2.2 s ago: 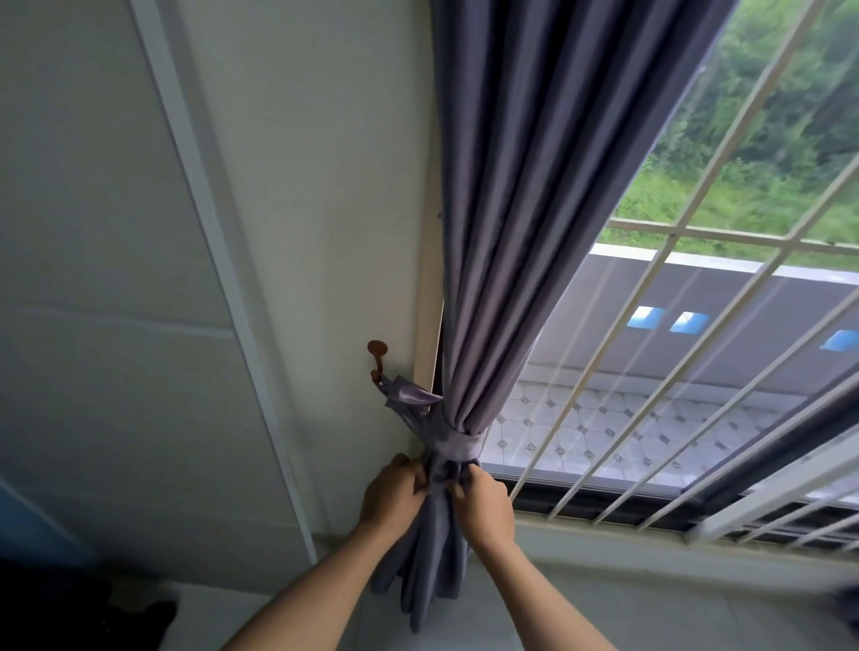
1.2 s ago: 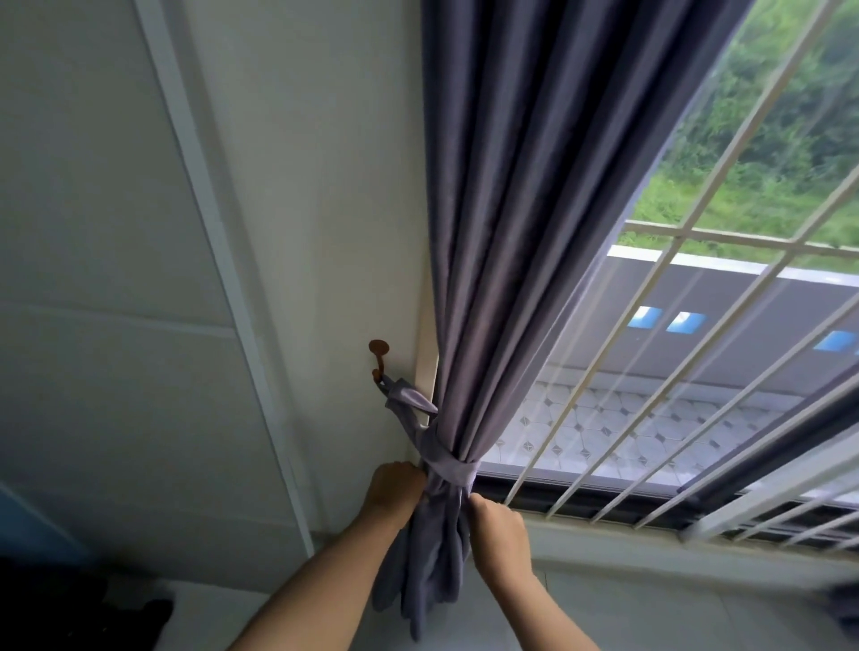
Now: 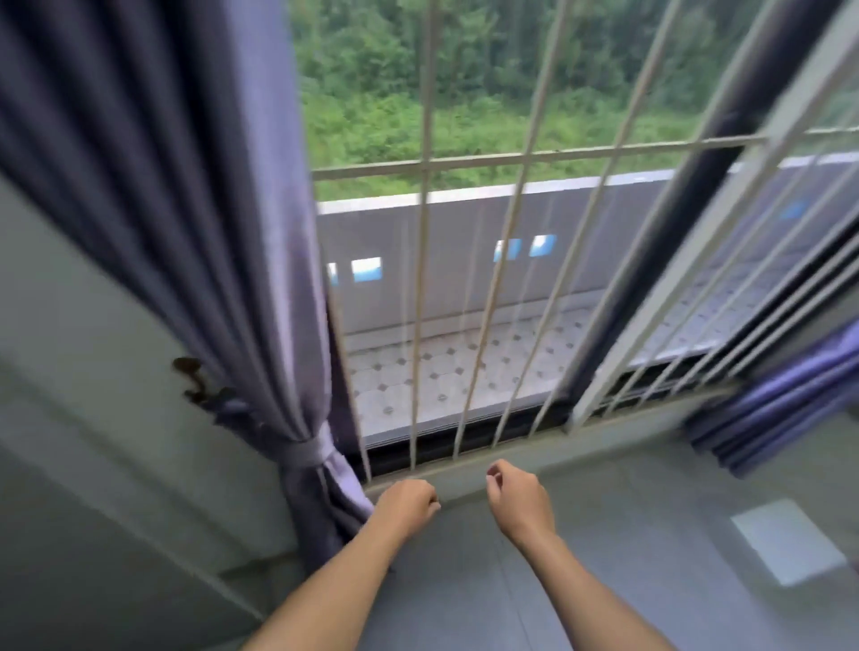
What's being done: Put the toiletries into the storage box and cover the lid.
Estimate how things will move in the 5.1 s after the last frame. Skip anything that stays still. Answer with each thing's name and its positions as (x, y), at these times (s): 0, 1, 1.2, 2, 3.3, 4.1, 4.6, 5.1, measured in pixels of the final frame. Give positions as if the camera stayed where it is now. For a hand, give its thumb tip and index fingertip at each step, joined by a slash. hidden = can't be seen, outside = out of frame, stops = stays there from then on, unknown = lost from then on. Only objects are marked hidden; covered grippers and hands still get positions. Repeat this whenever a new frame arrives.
white box lid: (788, 541) (788, 541) (788, 541) (788, 541) (766, 536) (762, 526) (661, 571) (647, 620)
left hand: (434, 500)/(429, 508) outside outside outside (757, 532)/(730, 524) (762, 542)/(751, 529) (694, 612)/(681, 608) (686, 635)/(669, 644)
right hand: (493, 475)/(491, 480) outside outside outside (809, 522)/(802, 510) (818, 522)/(814, 503) (739, 554)/(727, 533) (728, 596)/(707, 574)

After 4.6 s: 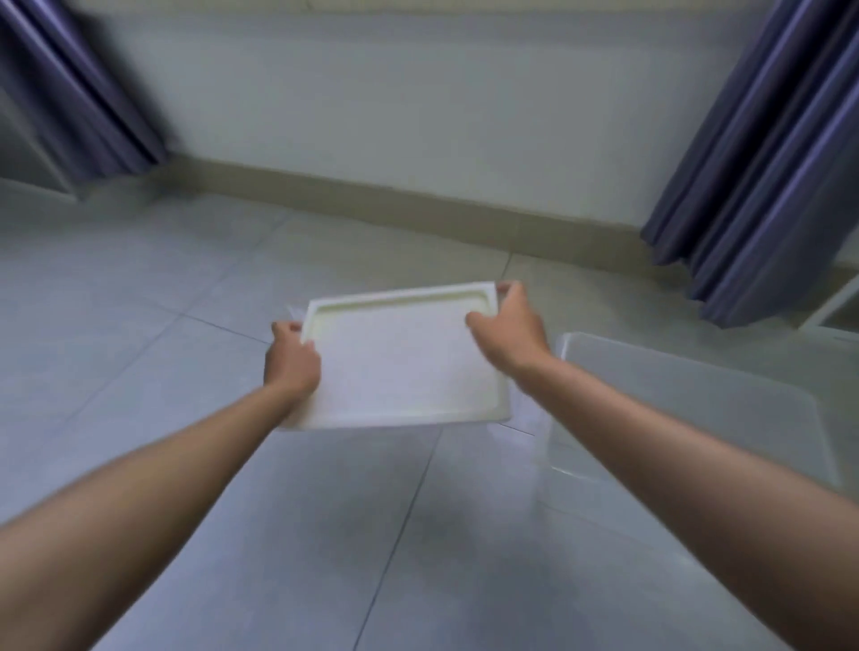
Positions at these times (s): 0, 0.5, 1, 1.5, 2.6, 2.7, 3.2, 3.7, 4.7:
white box lid: (399, 358) (377, 453) (377, 479) stops
cream tube with black cap: hidden hidden hidden outside outside outside (703, 414) (656, 434) (658, 457)
black leather case: outside outside outside outside outside outside outside (753, 461) (699, 470)
left hand: (304, 343)/(295, 330) (316, 417)/(291, 415) (365, 378)/(339, 356) outside outside outside (716, 405)/(677, 424) (641, 426)/(631, 417) (656, 481)/(637, 461)
right hand: (473, 314)/(496, 288) (440, 424)/(457, 395) (418, 440)/(427, 403) outside outside outside outside/(836, 420) (754, 425)/(753, 443) (721, 475)/(713, 440)

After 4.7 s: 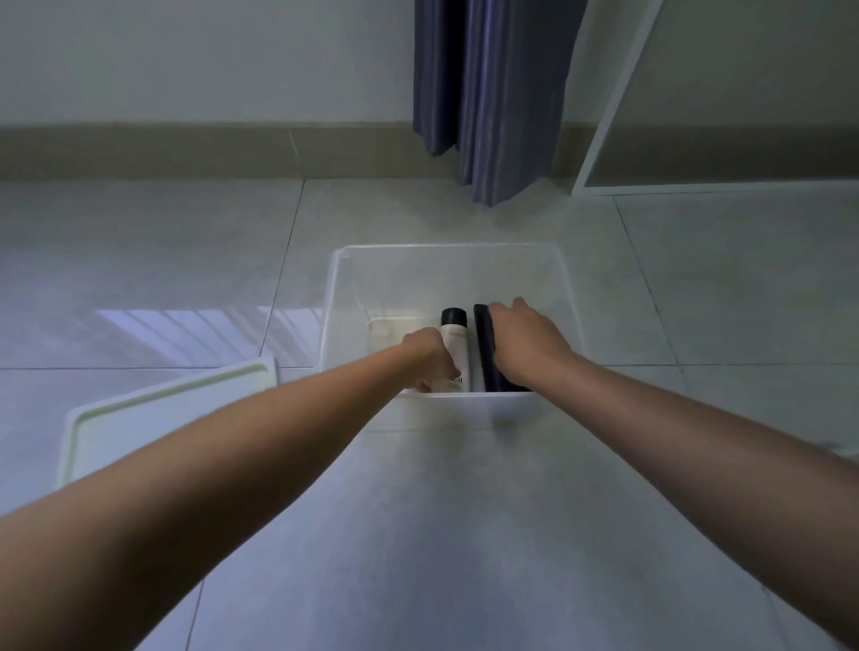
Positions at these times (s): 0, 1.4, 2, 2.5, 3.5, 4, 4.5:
black leather case: (489, 349) (505, 341) stops
lavender facial device with black strap: outside outside outside outside outside (565, 289) (446, 359)
left hand: (458, 372)/(442, 359) (832, 432)/(856, 391) outside outside (800, 578)/(850, 574) (525, 274)/(527, 225) (438, 348)/(449, 330)
right hand: (507, 347)/(500, 316) outside/(849, 428) outside/(837, 459) outside/(831, 456) outside/(817, 455) (847, 510)/(809, 450) (856, 508)/(807, 448)

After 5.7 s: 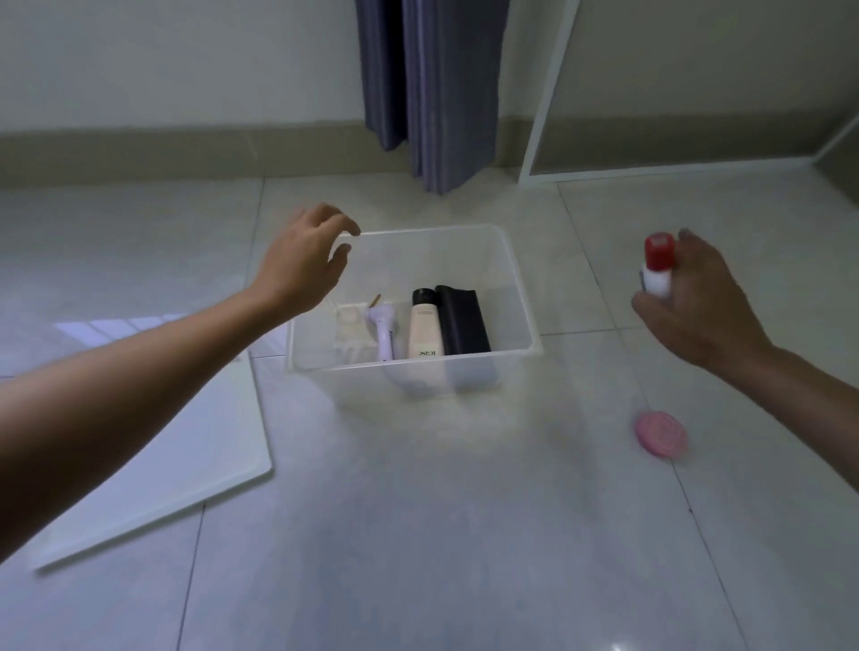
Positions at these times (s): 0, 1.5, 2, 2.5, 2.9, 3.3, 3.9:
white bottle with red cap: (659, 275) (356, 337) stops
round pink tin: (660, 434) (660, 434) (660, 434) (660, 434) (651, 430) (547, 248) (410, 301)
left hand: (345, 242)/(351, 228) (289, 258)/(297, 233) (292, 260)/(299, 234) (297, 261)/(303, 236) (299, 266)/(303, 235) (293, 273)/(301, 232) (292, 265)/(300, 230)
right hand: (637, 296)/(651, 264) (344, 320)/(363, 312) (361, 301)/(363, 288) (633, 341)/(642, 327) (642, 446)/(643, 409) (524, 269)/(558, 227) (414, 311)/(419, 282)

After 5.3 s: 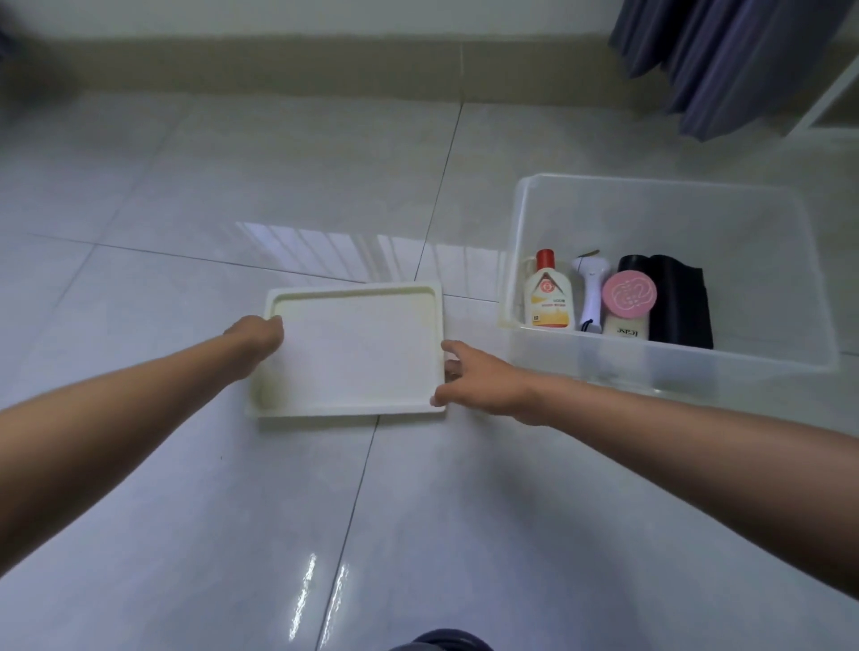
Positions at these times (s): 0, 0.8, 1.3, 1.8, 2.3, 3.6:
white box lid: (352, 350) (577, 190) (682, 253) (667, 260) (681, 263) (858, 106)
clear plastic storage box: (660, 282) (660, 282) (660, 282) (660, 282) (660, 282) (803, 201)
left hand: (275, 316)/(255, 334) (457, 146)/(439, 163) (530, 235)/(527, 225) (517, 243)/(514, 232) (593, 296)/(548, 207) (724, 167)/(754, 106)
right hand: (428, 401)/(439, 341) (710, 250)/(736, 202) (846, 336)/outside (801, 360)/(801, 310) (729, 361)/(766, 270) outside

